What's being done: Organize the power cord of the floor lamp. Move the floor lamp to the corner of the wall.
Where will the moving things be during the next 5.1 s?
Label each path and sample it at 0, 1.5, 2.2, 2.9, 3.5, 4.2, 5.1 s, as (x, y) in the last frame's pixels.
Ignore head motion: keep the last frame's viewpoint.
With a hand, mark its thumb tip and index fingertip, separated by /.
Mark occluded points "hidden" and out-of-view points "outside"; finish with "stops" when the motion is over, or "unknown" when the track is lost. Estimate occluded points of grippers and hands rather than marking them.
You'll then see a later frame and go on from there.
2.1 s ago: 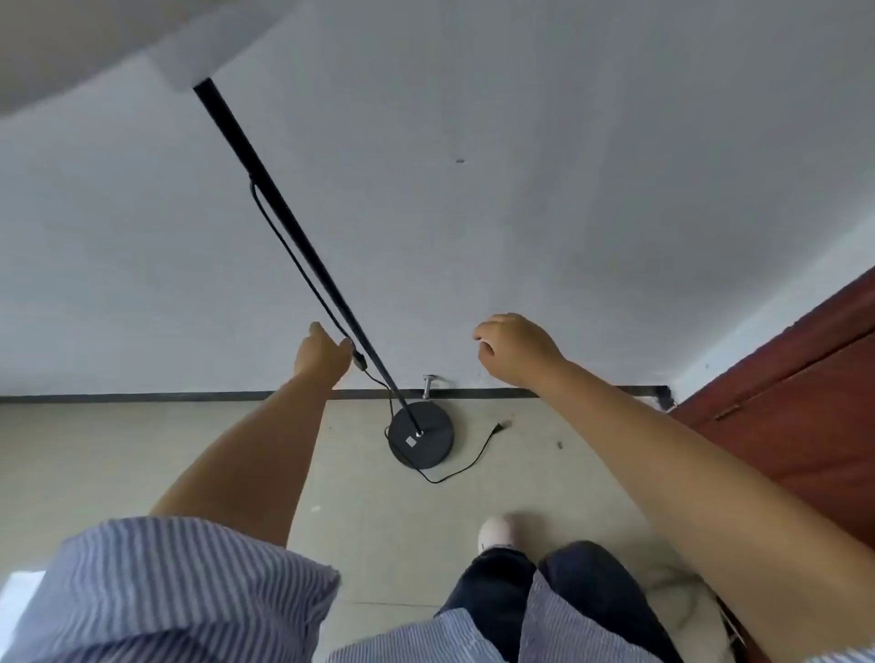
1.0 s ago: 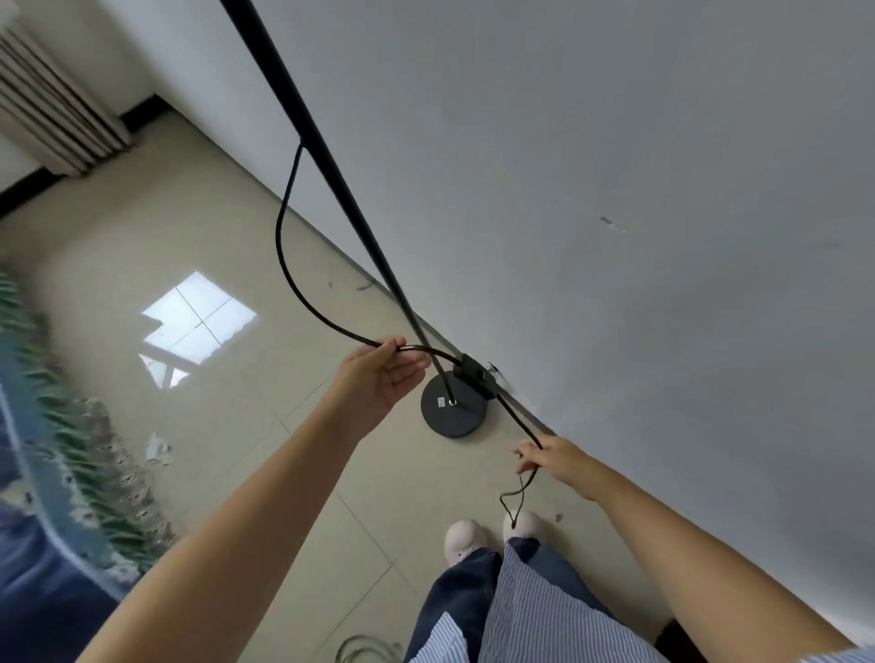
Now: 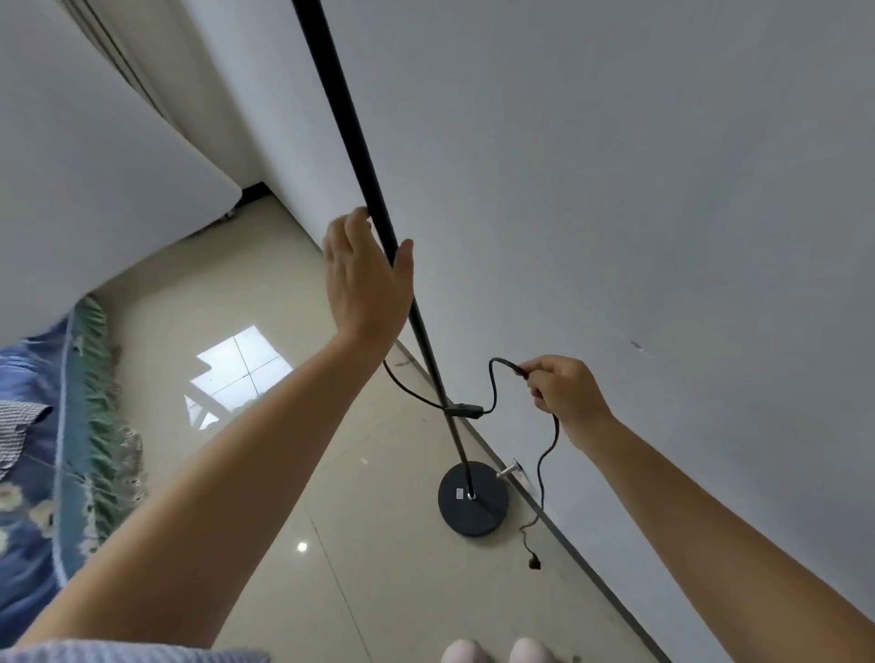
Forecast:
black floor lamp with white shade: (392, 253) (330, 254) (102, 288) (37, 183) (30, 103) (66, 53) (106, 24)
black power cord with switch and plug: (466, 410) (405, 423) (217, 409) (122, 280) (97, 179) (114, 116) (137, 76)
left hand: (397, 245)/(364, 223) (290, 171)/(293, 186) (26, 232)/(23, 235) outside outside (37, 21)/(37, 25) outside
right hand: (532, 383)/(513, 379) (369, 345)/(374, 341) (182, 343)/(178, 343) (96, 242)/(92, 235) (77, 150)/(74, 145) (101, 95)/(98, 89) (128, 58)/(127, 55)

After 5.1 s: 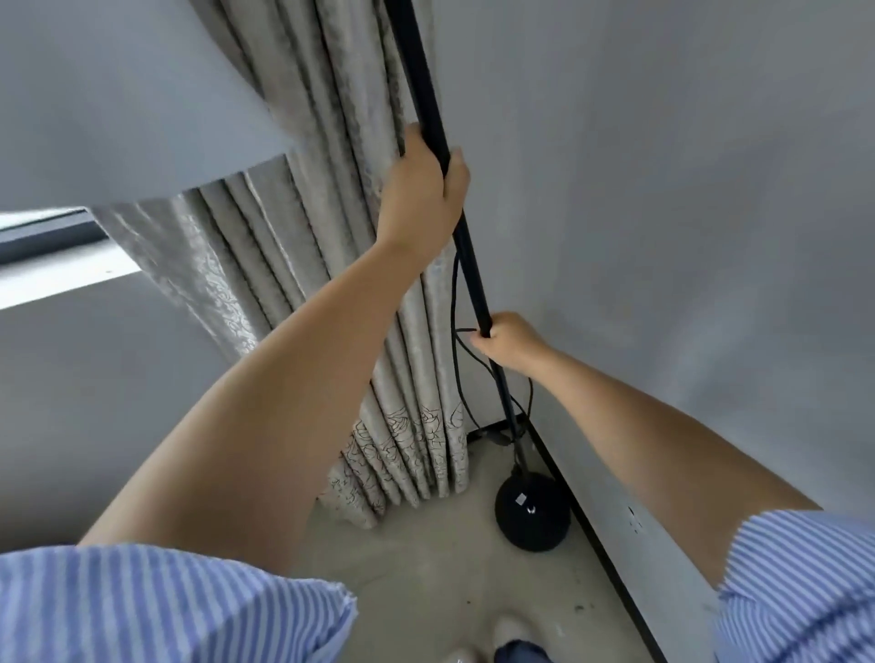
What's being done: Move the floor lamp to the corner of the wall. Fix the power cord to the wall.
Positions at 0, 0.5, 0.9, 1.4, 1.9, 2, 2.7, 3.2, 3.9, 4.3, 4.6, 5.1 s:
black floor lamp with white shade: (466, 254) (496, 221) (539, 232) (533, 224) stops
black power cord with switch and plug: (498, 436) (507, 371) (520, 367) (489, 450) outside outside outside (549, 662) (582, 487) (584, 464) (596, 448) (605, 437)
left hand: (449, 148)/(424, 128) (491, 129)/(460, 110) (535, 185)/(518, 161) (471, 400)/(489, 378) (394, 642)/(446, 625) (392, 628)/(422, 615) outside (515, 580)/(512, 568) (573, 470)/(565, 471) (579, 451)/(593, 453) (590, 433)/(596, 433) (591, 427)/(585, 425)
right hand: (466, 332)/(480, 346) (484, 288)/(497, 287) (563, 336)/(559, 321) (547, 495)/(527, 508) outside outside outside outside (610, 508)/(601, 511) (595, 478)/(591, 486) (607, 464)/(605, 464) (622, 437)/(625, 436)

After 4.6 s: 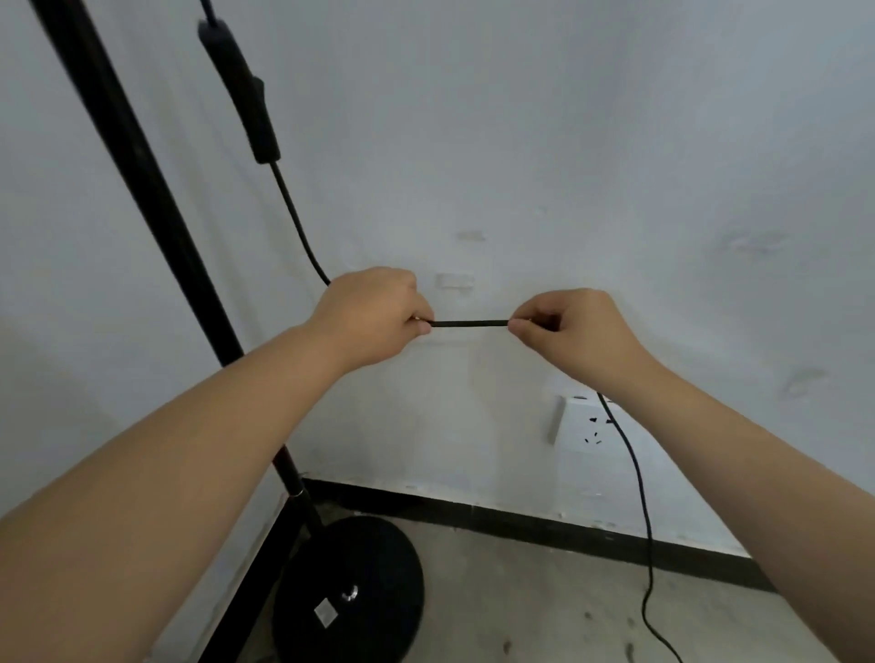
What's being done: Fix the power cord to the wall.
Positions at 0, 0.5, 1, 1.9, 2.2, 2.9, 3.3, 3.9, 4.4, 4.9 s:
black power cord with switch and plug: (465, 324) (461, 286) (492, 268) (522, 306) (573, 291) (615, 267) (630, 259) (679, 247) (726, 242) (690, 236)
left hand: (431, 311)/(437, 308) (421, 308)/(411, 309) (422, 278)/(443, 276) (585, 371)/(590, 375) (681, 300)/(673, 304) (700, 279)/(723, 258) (729, 255)/(749, 253) (766, 383)/(749, 412) (790, 364)/(778, 385) (776, 359)/(784, 373)
right hand: (511, 319)/(506, 328) (492, 233)/(488, 241) (552, 230)/(562, 237) (720, 378)/(724, 397) (803, 281)/(776, 286) (832, 200)/(826, 207) (848, 274)/(874, 285) (826, 479)/(827, 491) (866, 445)/outside (814, 451)/(791, 461)

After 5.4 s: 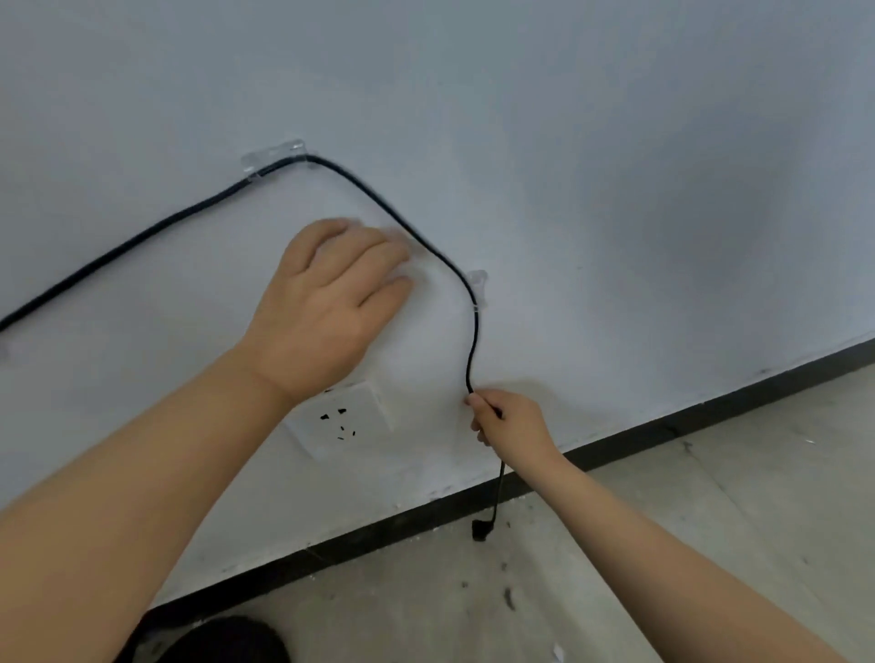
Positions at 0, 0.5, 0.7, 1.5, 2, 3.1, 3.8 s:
black power cord with switch and plug: (294, 160) (487, 296) (480, 305) (482, 335) (480, 346) (486, 361) (498, 356)
left hand: (369, 260)/(383, 278) (352, 550)/(372, 527) (383, 549)/(385, 519) (359, 509)/(367, 527) (365, 509)/(377, 529) (406, 517)/(397, 523) (397, 486)/(386, 496)
right hand: (471, 391)/(461, 406) (445, 456)/(443, 467) (421, 493)/(419, 508) (433, 448)/(433, 469) (432, 455)/(430, 458) (432, 463)/(433, 470) (488, 456)/(484, 460)

